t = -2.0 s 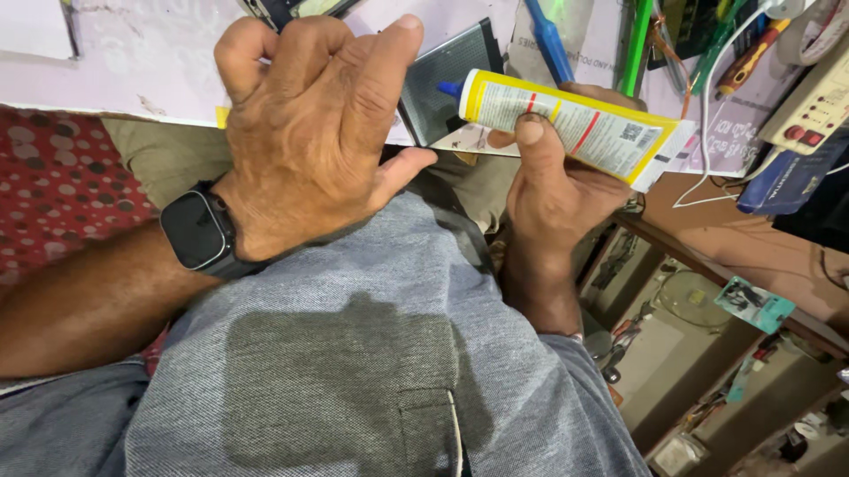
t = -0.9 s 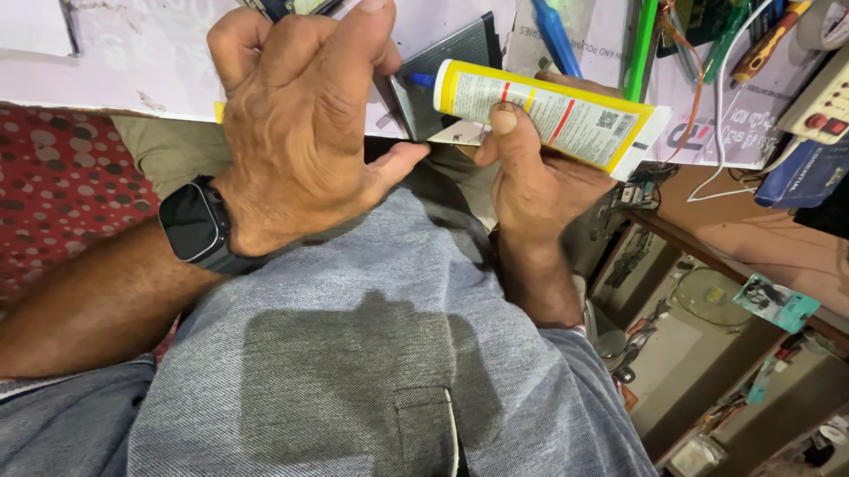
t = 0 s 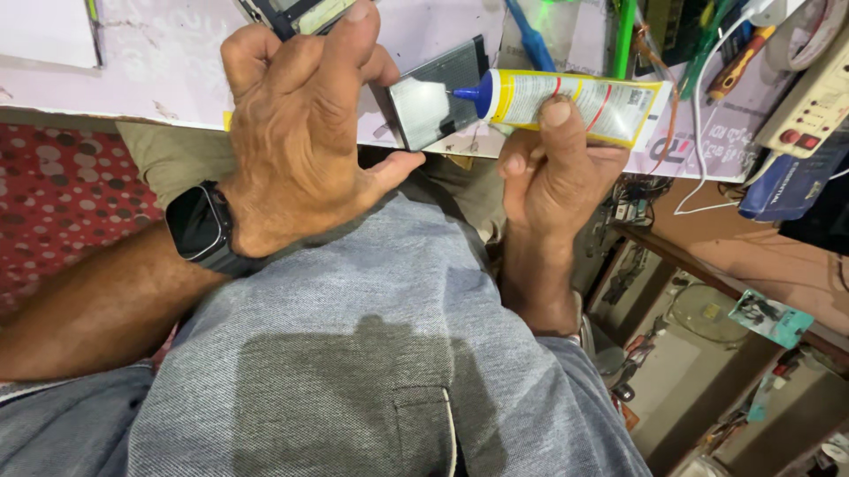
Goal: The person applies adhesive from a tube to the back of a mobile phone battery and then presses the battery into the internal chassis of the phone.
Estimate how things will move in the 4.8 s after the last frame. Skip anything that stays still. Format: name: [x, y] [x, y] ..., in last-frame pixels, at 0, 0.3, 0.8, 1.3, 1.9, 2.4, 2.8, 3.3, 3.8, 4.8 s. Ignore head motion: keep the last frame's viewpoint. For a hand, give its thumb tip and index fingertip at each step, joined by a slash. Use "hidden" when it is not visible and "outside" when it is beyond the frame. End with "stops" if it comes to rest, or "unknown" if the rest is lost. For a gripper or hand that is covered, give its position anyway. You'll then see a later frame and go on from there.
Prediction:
yellow and white adhesive tube: [568, 107] [573, 104] [584, 115] [594, 104] [599, 103] [561, 128] [527, 125] [530, 121] [544, 116] [563, 110]
left hand: [400, 159]/[344, 24] [396, 157]/[342, 30] [390, 153]/[365, 41] [390, 160]/[357, 52] [403, 159]/[358, 61] [387, 145]/[346, 58] [387, 149]/[350, 53] [385, 144]/[348, 55] [382, 142]/[349, 60] [385, 150]/[357, 65]
right hand: [565, 105]/[561, 97] [572, 104]/[563, 96] [584, 121]/[588, 93] [614, 113]/[589, 98] [618, 110]/[598, 90] [541, 129]/[570, 104] [504, 120]/[542, 95] [506, 117]/[542, 89] [520, 106]/[529, 96] [541, 97]/[546, 89]

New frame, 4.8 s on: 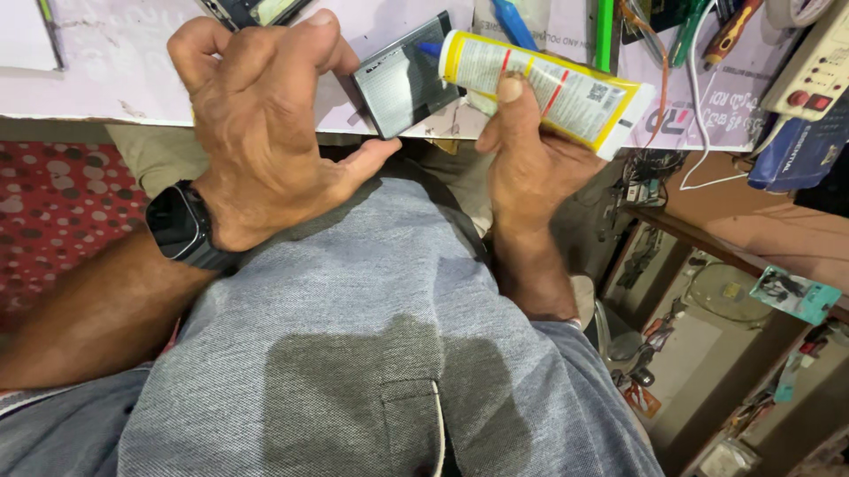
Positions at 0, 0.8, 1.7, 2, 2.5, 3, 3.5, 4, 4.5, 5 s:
yellow and white adhesive tube: [541, 90] [541, 82] [600, 135] [534, 147] [523, 142] [514, 143] [544, 133] [540, 132] [562, 122] [661, 138]
left hand: [361, 144]/[307, 56] [360, 143]/[307, 45] [361, 147]/[304, 48] [355, 142]/[305, 45] [350, 142]/[302, 38] [352, 143]/[299, 30] [353, 146]/[296, 35] [349, 136]/[301, 35] [355, 137]/[309, 39] [359, 140]/[315, 33]
right hand: [516, 78]/[522, 69] [523, 75]/[532, 70] [581, 133]/[580, 122] [510, 144]/[542, 125] [498, 137]/[525, 122] [490, 143]/[524, 118] [514, 126]/[533, 117] [520, 126]/[548, 109] [537, 114]/[556, 104] [671, 153]/[677, 121]

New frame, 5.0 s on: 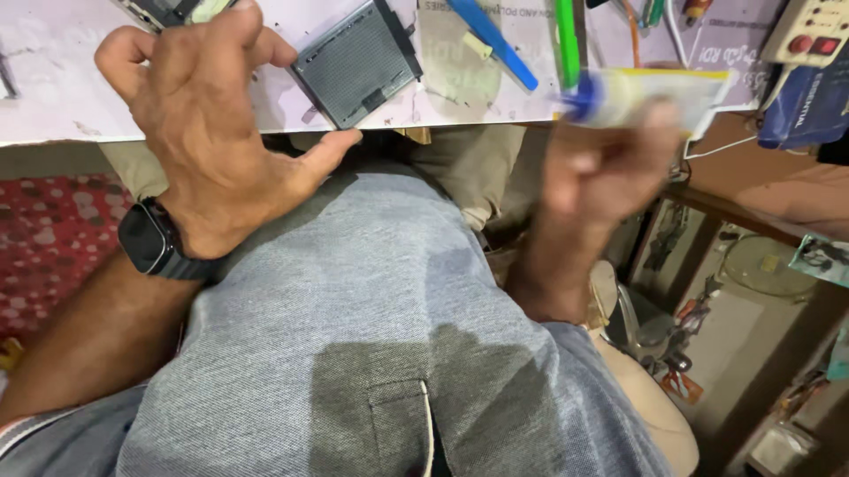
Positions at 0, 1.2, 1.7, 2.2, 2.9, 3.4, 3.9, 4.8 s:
yellow and white adhesive tube: [643, 101] [623, 102] [612, 105] [630, 99] [488, 76] [468, 61] [468, 70] [495, 91]
flat phone battery: [357, 65] [293, 79] stops
small white tube cap: [478, 46] hidden hidden hidden [396, 158] [395, 149] [405, 152] [411, 157]
left hand: [323, 141]/[241, 36] [439, 68]/[453, 39] [437, 61]/[439, 46] unknown
right hand: [656, 115]/[660, 80] [626, 115]/[605, 62] [609, 110]/[589, 66] [611, 114]/[597, 68] [525, 87]/[463, 58] [505, 63]/[445, 60] [502, 68]/[444, 61] [491, 109]/[456, 54]

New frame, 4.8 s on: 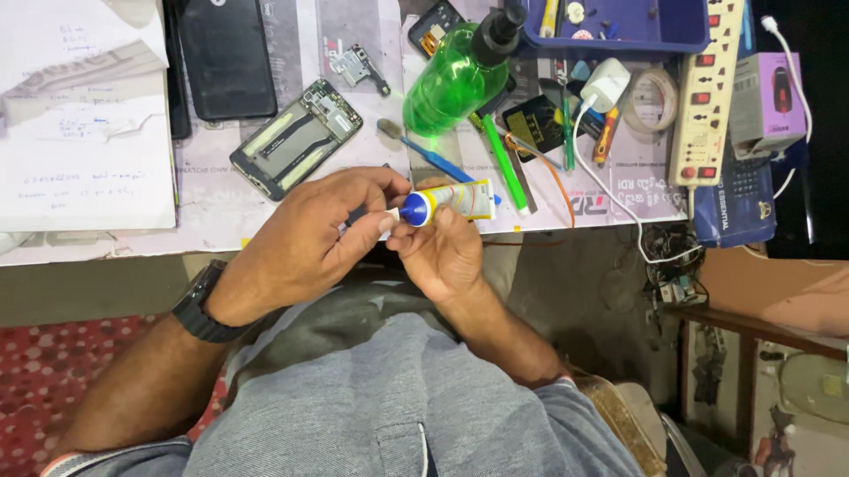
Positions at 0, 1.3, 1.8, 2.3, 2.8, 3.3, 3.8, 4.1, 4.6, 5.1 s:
yellow and white adhesive tube: [450, 201] [435, 198] [436, 204] [437, 203] [436, 204] [435, 204] [444, 204] [457, 209] [465, 215] [468, 226]
small white tube cap: [389, 217] [362, 201] [371, 206] [372, 206] [372, 207] [371, 206] [367, 204] [365, 201] [364, 199] hidden
left hand: [388, 221]/[373, 220] [365, 212]/[370, 201] [372, 216]/[375, 206] [374, 214]/[376, 206] [375, 215]/[376, 206] [373, 215]/[377, 203] [373, 211]/[368, 204] [375, 206]/[365, 201] [378, 202]/[362, 203] [381, 214]/[377, 226]
right hand: [448, 210]/[424, 184] [459, 208]/[428, 185] [456, 210]/[426, 191] [457, 207]/[427, 188] [456, 208]/[425, 189] [454, 208]/[425, 189] [455, 209]/[430, 187] [452, 216]/[444, 188] [446, 222]/[453, 188] [435, 233]/[455, 194]

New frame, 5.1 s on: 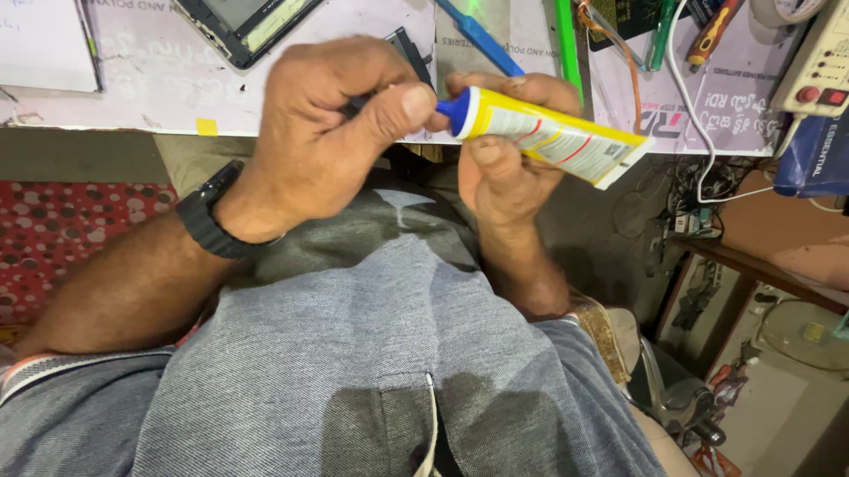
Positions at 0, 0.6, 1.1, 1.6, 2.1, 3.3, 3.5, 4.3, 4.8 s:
yellow and white adhesive tube: [547, 135] [519, 138] [526, 110] [528, 91] [669, 58] [564, 53] stops
flat phone battery: [402, 56] [402, 56] [402, 56] [402, 56] [402, 56] [410, 90] [399, 95] [376, 58] [390, 37]
small white tube cap: hidden hidden [422, 115] [429, 124] hidden hidden [574, 123] stops
left hand: [422, 100]/[410, 119] [430, 89]/[411, 112] [439, 133]/[413, 122] [437, 131]/[403, 130] [378, 122]/[342, 98] [394, 150]/[367, 41] [382, 146]/[350, 27] [324, 107]/[334, 47] [320, 91]/[336, 55]
right hand: [485, 138]/[523, 83] [456, 141]/[490, 94] [478, 125]/[476, 83] [485, 101]/[463, 85] [600, 97]/[633, 55] [470, 104]/[491, 59] [467, 116]/[489, 65] [357, 142]/[417, 55] [385, 102]/[432, 18]

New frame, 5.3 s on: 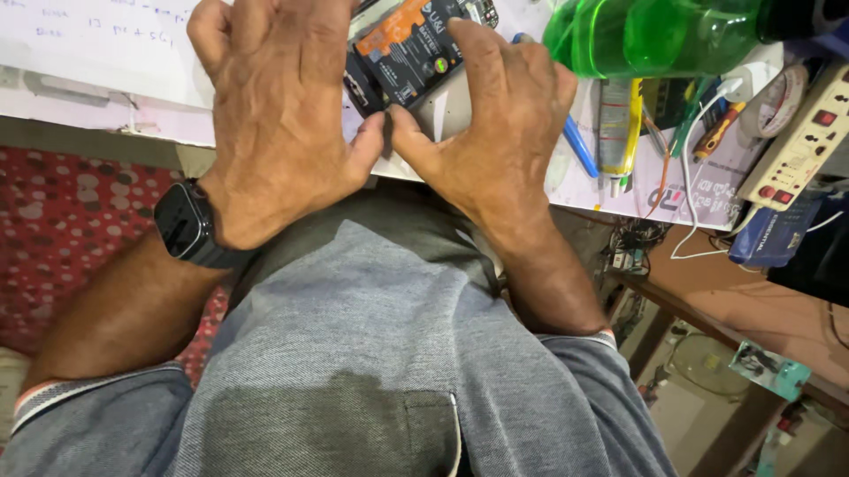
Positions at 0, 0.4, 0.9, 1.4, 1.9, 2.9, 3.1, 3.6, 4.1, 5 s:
flat phone battery: [409, 46] [409, 43] [409, 36] [406, 38] [418, 51] [426, 98] [422, 101] [409, 117] [403, 117] [413, 123]
open phone chassis: [414, 42] [414, 42] [422, 26] [419, 35] [437, 44] [447, 62] [444, 63] [422, 76] [414, 78] [421, 82]
left hand: [358, 118]/outside [361, 125]/[348, 3] [361, 128]/[342, 2] [356, 112]/outside [395, 135]/outside [407, 110]/[400, 75] [411, 95]/[403, 69] [401, 80]/[400, 38] [397, 79]/[379, 67] [402, 77]/[412, 64]
right hand: [405, 116]/[457, 34] [400, 112]/[459, 29] [399, 111]/[464, 28] [451, 110]/[463, 61] [437, 66]/[437, 46] [441, 108]/[446, 65] [439, 110]/[445, 71] [423, 115]/[431, 84] [416, 113]/[426, 85] [427, 108]/[434, 76]

